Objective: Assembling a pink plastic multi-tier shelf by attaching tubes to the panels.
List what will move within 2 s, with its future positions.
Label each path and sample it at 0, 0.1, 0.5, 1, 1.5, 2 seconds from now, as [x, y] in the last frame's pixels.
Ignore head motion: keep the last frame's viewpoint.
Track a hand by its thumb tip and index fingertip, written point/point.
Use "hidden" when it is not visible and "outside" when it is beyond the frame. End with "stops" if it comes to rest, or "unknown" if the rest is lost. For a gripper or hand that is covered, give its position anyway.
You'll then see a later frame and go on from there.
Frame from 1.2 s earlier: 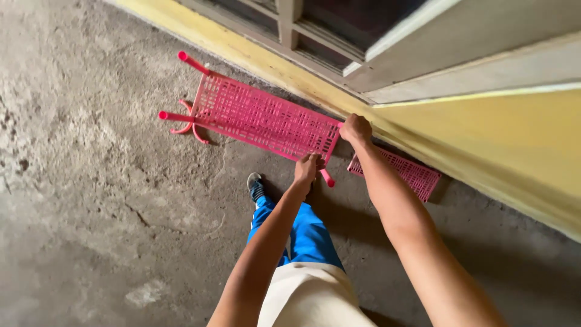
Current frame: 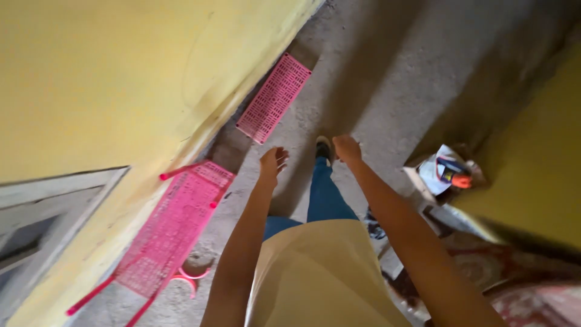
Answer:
pink perforated plastic shelf panel: [274, 98] [274, 98] [274, 98] [274, 98] outside outside
left hand: [277, 149]/[283, 148] [278, 148]/[284, 150] [290, 125]/[297, 126] [291, 77]/[293, 81] [293, 45]/[281, 49] [290, 59]/[278, 64]
right hand: [334, 137]/[334, 150] [338, 138]/[342, 151] [372, 97]/[370, 102] [387, 28]/[391, 31] outside [406, 8]/[419, 4]

